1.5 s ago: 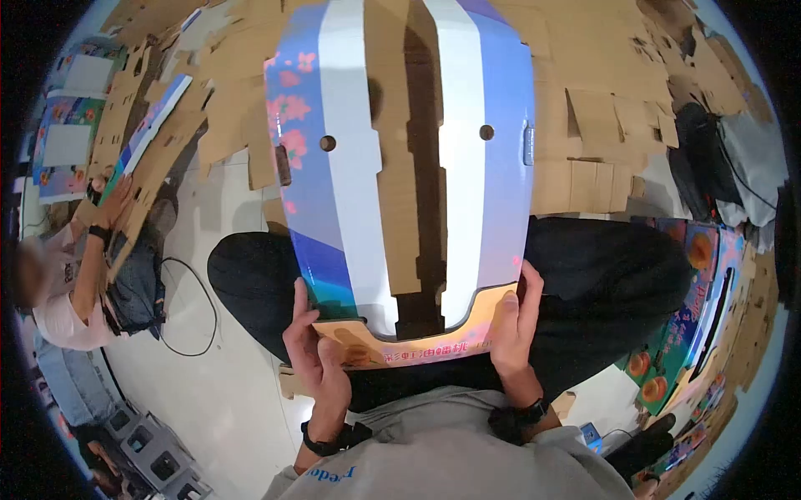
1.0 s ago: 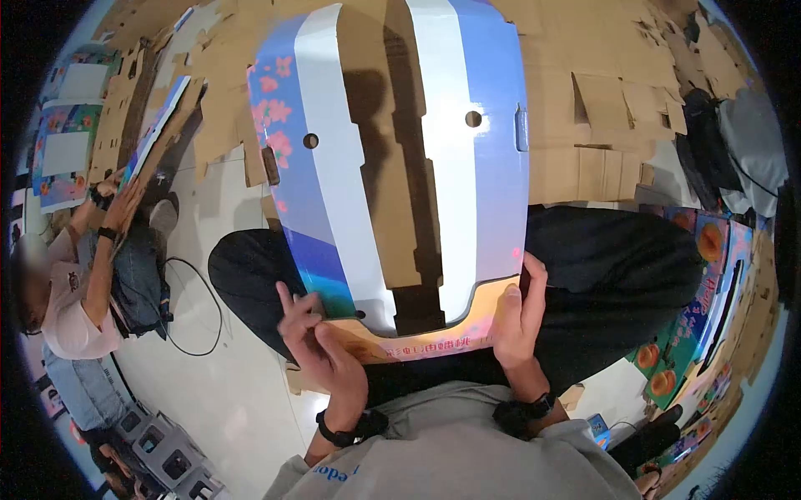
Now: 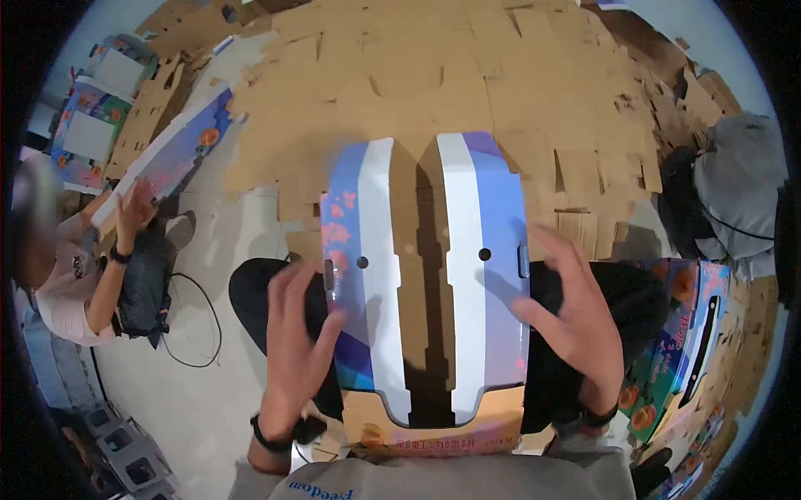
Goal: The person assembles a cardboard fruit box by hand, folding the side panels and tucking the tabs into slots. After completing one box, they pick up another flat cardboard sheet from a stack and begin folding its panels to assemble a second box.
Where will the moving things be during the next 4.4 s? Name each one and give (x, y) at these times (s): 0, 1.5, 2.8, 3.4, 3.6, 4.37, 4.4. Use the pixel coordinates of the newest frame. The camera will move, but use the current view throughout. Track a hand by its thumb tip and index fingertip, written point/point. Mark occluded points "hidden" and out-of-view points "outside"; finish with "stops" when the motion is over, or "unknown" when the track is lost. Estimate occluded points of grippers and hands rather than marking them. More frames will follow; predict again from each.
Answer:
printed cardboard fruit box: (425, 294) (427, 301) (448, 316) (448, 307) (443, 313) (523, 283) (529, 284)
left hand: (332, 315)/(316, 263) (304, 182)/(321, 181) (359, 243)/(373, 199) (342, 221)/(348, 206) (354, 236)/(355, 221) (399, 338)/(396, 281) (417, 353)/(409, 284)
right hand: (515, 307)/(535, 233) (522, 158)/(507, 158) (531, 216)/(535, 195) (533, 219)/(547, 197) (521, 221)/(540, 198) (600, 303)/(610, 254) (607, 301)/(617, 254)

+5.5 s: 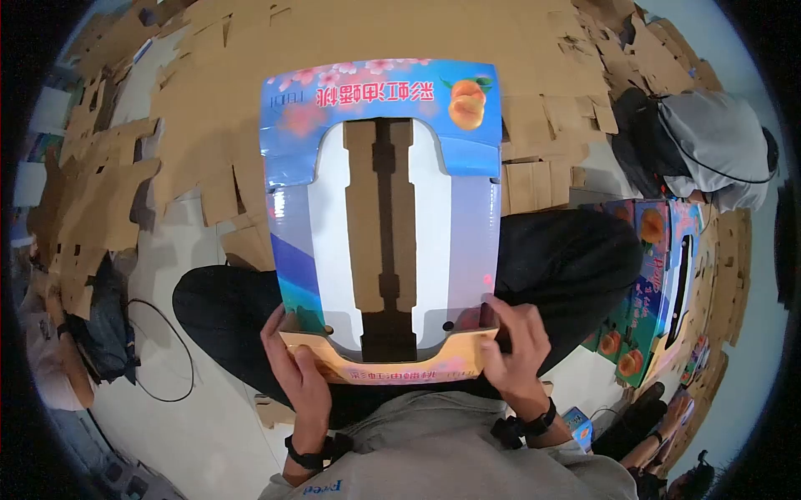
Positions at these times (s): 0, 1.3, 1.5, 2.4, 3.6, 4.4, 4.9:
printed cardboard fruit box: (382, 225) (380, 232) (388, 236) (376, 223) (361, 198) (744, 239) (688, 298)
left hand: (294, 341)/(279, 312) (372, 370)/(349, 363) (374, 375)/(358, 367) (353, 325)/(360, 303) (320, 342)/(269, 289) (223, 308)/(222, 300) (221, 304)/(221, 297)
right hand: (478, 334)/(490, 300) (421, 356)/(423, 348) (423, 356)/(429, 349) (405, 326)/(410, 307) (324, 311)/(334, 267) (767, 264)/(758, 282) (710, 293)/(701, 309)

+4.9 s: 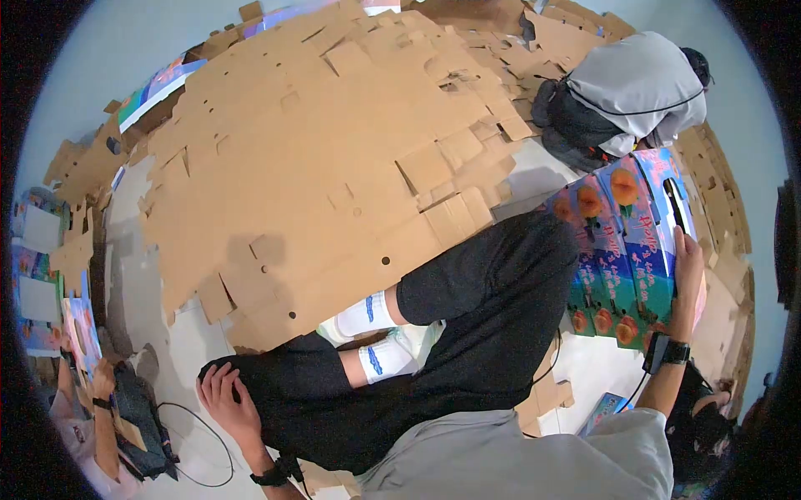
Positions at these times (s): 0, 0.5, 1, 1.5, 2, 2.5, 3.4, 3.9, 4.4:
printed cardboard fruit box sheet: (319, 219) (319, 219) (319, 219) (269, 167) (312, 232) (293, 249) (296, 267) (308, 269) (299, 266)
left hand: (235, 381)/(235, 376) (234, 379)/(233, 374) (234, 382)/(232, 376) (273, 383)/(285, 380) (312, 383)/(325, 350) (210, 390)/(211, 360) (288, 404)/(269, 381) (287, 397)/(273, 377) (283, 393)/(267, 376)
right hand: (678, 227)/(678, 246) (666, 214)/(673, 208) (447, 222)/(457, 192) (433, 185)/(461, 189) (315, 453)/(302, 394) (393, 292)/(402, 297) (417, 394)/(414, 364) (522, 331)/(496, 295) (463, 275)/(457, 238)

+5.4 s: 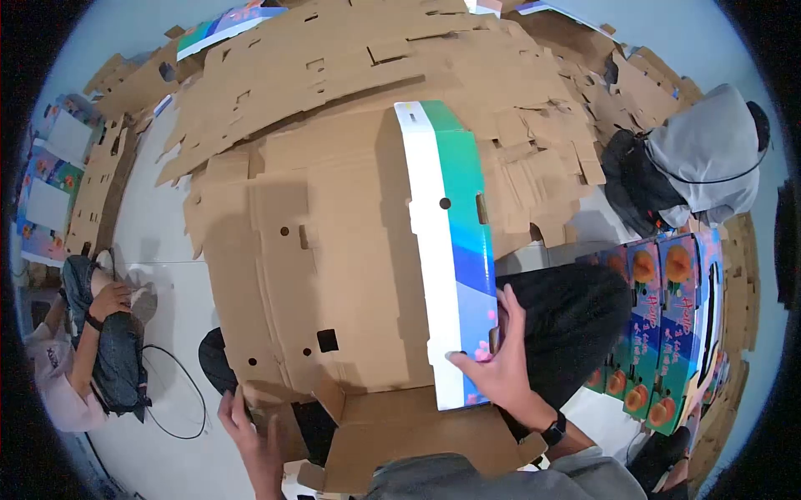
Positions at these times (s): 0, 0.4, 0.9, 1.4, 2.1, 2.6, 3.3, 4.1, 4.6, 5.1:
printed cardboard fruit box sheet: (363, 281) (356, 286) (374, 295) (373, 294) (386, 294) (412, 303) (393, 269) (384, 267) (388, 265) (395, 270)
left hand: (272, 415)/(241, 388) (271, 420)/(234, 381) (396, 442)/(403, 408) (382, 408)/(427, 400) (389, 414)/(435, 398) (413, 426)/(461, 399) (358, 411)/(319, 361) (338, 377)/(317, 347) (335, 375)/(322, 354) (338, 366)/(320, 339)
right hand: (453, 350)/(499, 289) (449, 355)/(485, 297) (437, 378)/(481, 320) (466, 364)/(475, 322) (494, 400)/(487, 361) (491, 455)/(502, 416) (495, 355)/(517, 309) (498, 326)/(499, 298) (500, 335)/(501, 311) (490, 319)/(498, 287)

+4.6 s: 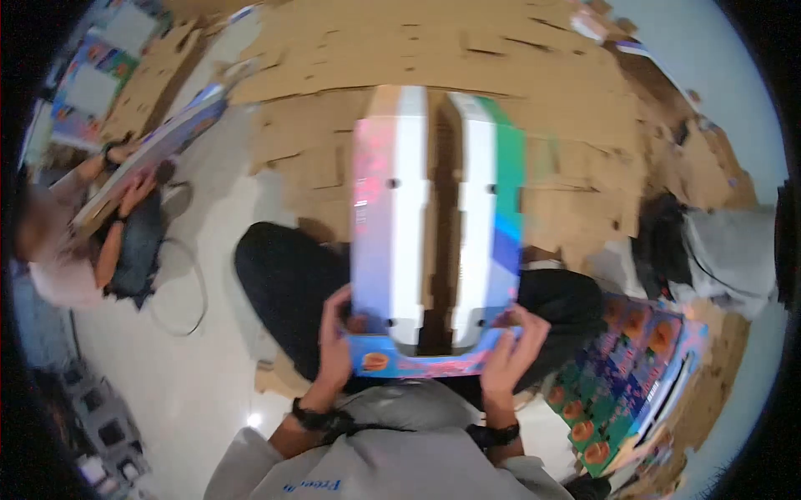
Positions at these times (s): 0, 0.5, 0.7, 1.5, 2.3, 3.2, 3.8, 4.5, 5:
printed cardboard fruit box sheet: (438, 237) (441, 244) (442, 237) (448, 242) (447, 280) (463, 335) (482, 373) (469, 309) (454, 321)
left hand: (362, 314)/(355, 293) (365, 307)/(359, 280) (352, 314)/(342, 279) (370, 313)/(370, 295) (367, 325)/(382, 296) (465, 248)/(446, 232) (275, 205)/(282, 185) (409, 158)/(410, 116) (370, 177)/(365, 176)
right hand: (504, 328)/(512, 308) (500, 311)/(516, 288) (502, 307)/(510, 287) (504, 311)/(503, 300) (500, 341)/(533, 303) (523, 255)/(547, 264) (539, 389)/(574, 382) (614, 208)/(603, 197) (584, 218)/(565, 200)

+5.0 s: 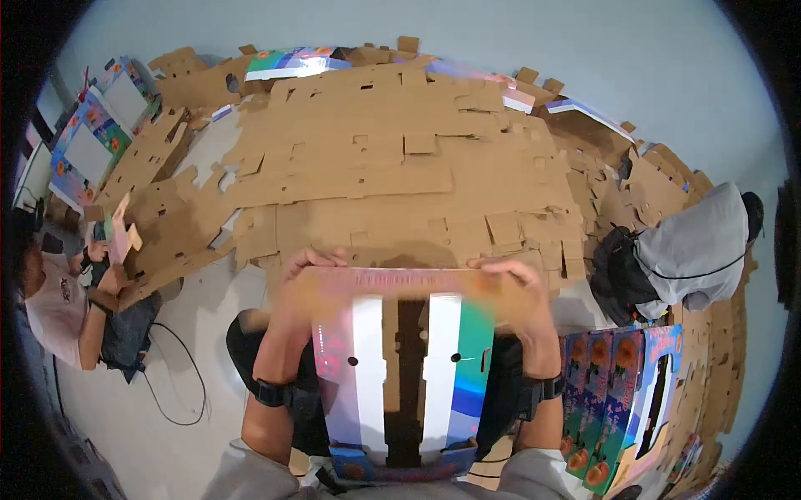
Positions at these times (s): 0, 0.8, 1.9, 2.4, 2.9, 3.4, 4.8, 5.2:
printed cardboard fruit box sheet: (403, 369) (412, 367) (410, 369) (420, 375) (408, 369) (638, 309) (659, 403) (663, 403)
left hand: (329, 269)/(326, 268) (354, 290)/(363, 262) (367, 284)/(357, 265) (338, 396)/(350, 381) (334, 422)/(330, 379) (263, 356)/(269, 341) (262, 362)/(270, 349) (261, 363)/(269, 349)
right hand: (495, 273)/(480, 264) (473, 301)/(473, 271) (466, 291)/(478, 276) (480, 357)/(497, 330) (462, 384)/(472, 347) (662, 378)/(652, 346) (645, 418)/(687, 390) (652, 410)/(688, 389)

